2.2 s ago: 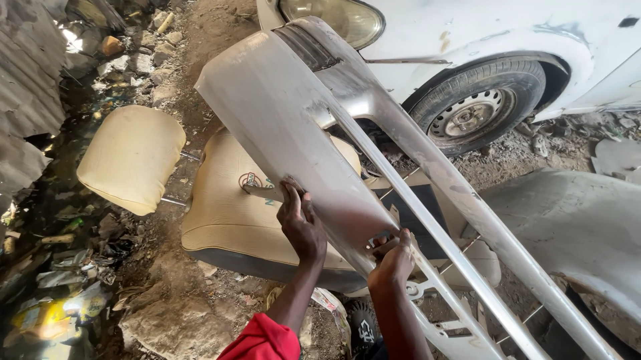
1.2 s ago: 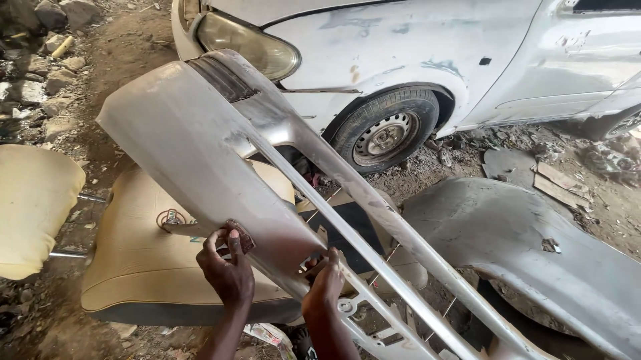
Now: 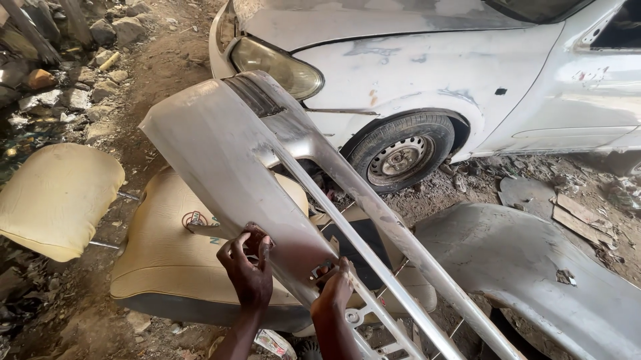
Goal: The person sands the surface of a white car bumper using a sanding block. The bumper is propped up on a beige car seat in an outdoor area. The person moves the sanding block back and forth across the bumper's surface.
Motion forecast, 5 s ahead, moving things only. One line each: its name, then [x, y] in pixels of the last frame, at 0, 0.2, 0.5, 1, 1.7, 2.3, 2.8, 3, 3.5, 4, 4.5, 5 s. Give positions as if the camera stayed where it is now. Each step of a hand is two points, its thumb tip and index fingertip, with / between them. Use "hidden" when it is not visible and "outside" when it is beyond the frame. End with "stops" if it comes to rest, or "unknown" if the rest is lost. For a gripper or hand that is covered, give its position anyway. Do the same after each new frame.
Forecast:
small brown sanding block: [256, 240] [259, 242] [258, 238] [261, 239] [255, 237] [265, 241] [257, 231] [265, 244] [268, 242] [258, 223] [259, 223] [254, 220]
left hand: [265, 242]/[250, 233] [277, 246]/[251, 233] [274, 250]/[257, 233] [276, 253]/[252, 231] [267, 249]/[254, 232] [268, 275]/[267, 236] [264, 262]/[262, 230] [268, 274]/[269, 238] [271, 266]/[270, 235] [264, 257]/[261, 224] stops
right hand: [346, 261]/[333, 264] [345, 261]/[334, 264] [347, 261]/[332, 268] [346, 259]/[332, 272] [349, 259]/[326, 277] [348, 263]/[332, 264] [348, 263]/[332, 262] [347, 262]/[334, 265] [348, 262]/[333, 267] [348, 263]/[338, 269] [347, 263]/[336, 269] [347, 264]/[325, 282]

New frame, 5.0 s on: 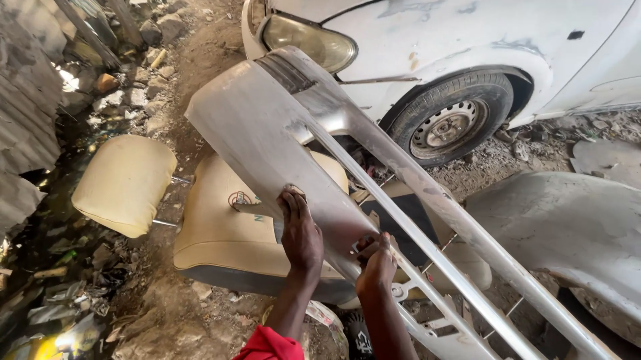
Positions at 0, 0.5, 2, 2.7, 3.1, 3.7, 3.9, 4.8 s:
small brown sanding block: [292, 193] [295, 199] [293, 207] [285, 196] [292, 209] [282, 200] [279, 196] [277, 189]
left hand: [302, 225]/[295, 193] [312, 224]/[301, 199] [304, 227]/[295, 201] [297, 219]/[288, 190] [304, 232]/[296, 202] [292, 221]/[283, 193] stops
right hand: [388, 235]/[365, 252] [384, 231]/[387, 245] [389, 234]/[371, 237] stops

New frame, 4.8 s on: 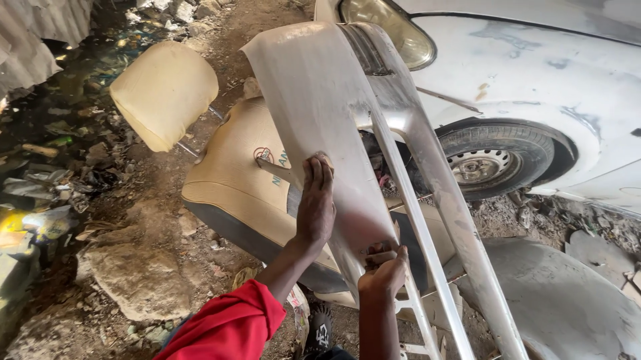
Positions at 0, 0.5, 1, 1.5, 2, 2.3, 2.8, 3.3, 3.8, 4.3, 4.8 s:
small brown sanding block: [319, 162] [319, 156] [320, 163] [326, 175] [326, 179] [320, 175] [318, 170] [313, 171] [313, 180] [320, 185] [316, 185]
left hand: [319, 198]/[327, 163] [319, 192]/[326, 157] [325, 196]/[327, 165] [333, 205]/[335, 174] [331, 210]/[334, 178] [328, 208]/[329, 175] [325, 206]/[325, 174] [323, 209]/[319, 172] [325, 203]/[318, 177] [331, 189]/[317, 181] [324, 187]/[313, 179]

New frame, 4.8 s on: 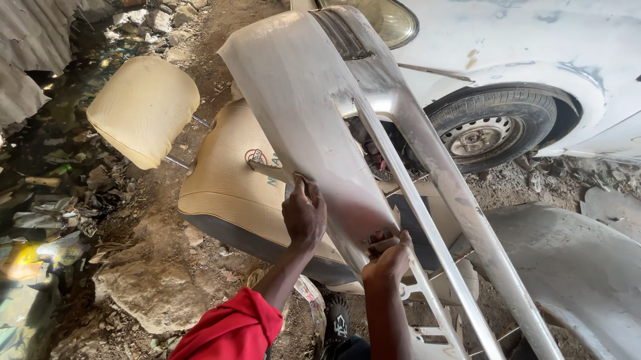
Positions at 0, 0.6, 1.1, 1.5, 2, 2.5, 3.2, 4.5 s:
small brown sanding block: [306, 182] [297, 177] [306, 185] [300, 178] [304, 181] [303, 178] [293, 171] [286, 163]
left hand: [314, 182]/[302, 176] [305, 181]/[307, 177] [316, 196]/[307, 180] [309, 189]/[303, 174] [311, 190]/[305, 176] [311, 187]/[303, 171] [306, 190]/[293, 166] [294, 177]/[286, 159]

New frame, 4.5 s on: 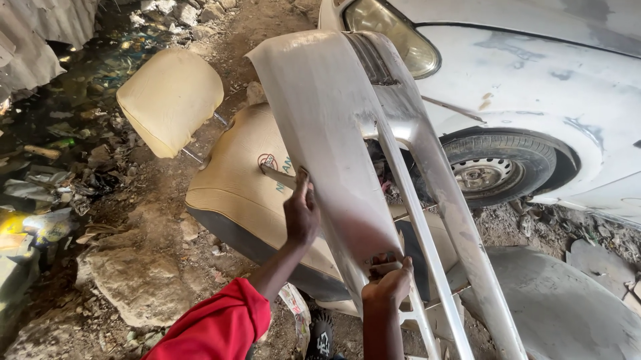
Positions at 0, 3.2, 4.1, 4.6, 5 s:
left hand: [309, 189]/[304, 171] [301, 188]/[306, 186] [303, 186]/[307, 176] stops

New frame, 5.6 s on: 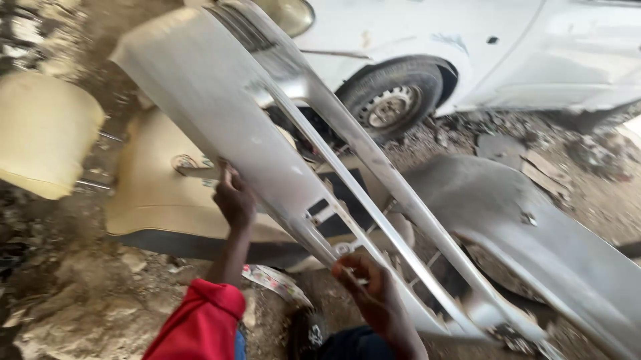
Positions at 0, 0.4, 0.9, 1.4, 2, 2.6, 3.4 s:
small brown sanding block: [225, 165] [234, 173] [250, 184] [235, 163] [239, 164] [256, 158] [276, 158]
left hand: [231, 173]/[229, 164] [243, 185]/[231, 166] [256, 195]/[254, 182] [240, 171]/[229, 157] [251, 181]/[237, 159] [264, 186]/[260, 154] [281, 186]/[282, 154]
right hand: [334, 269]/[335, 267] [333, 225]/[350, 217] [330, 216]/[347, 217] [332, 211]/[344, 213] stops

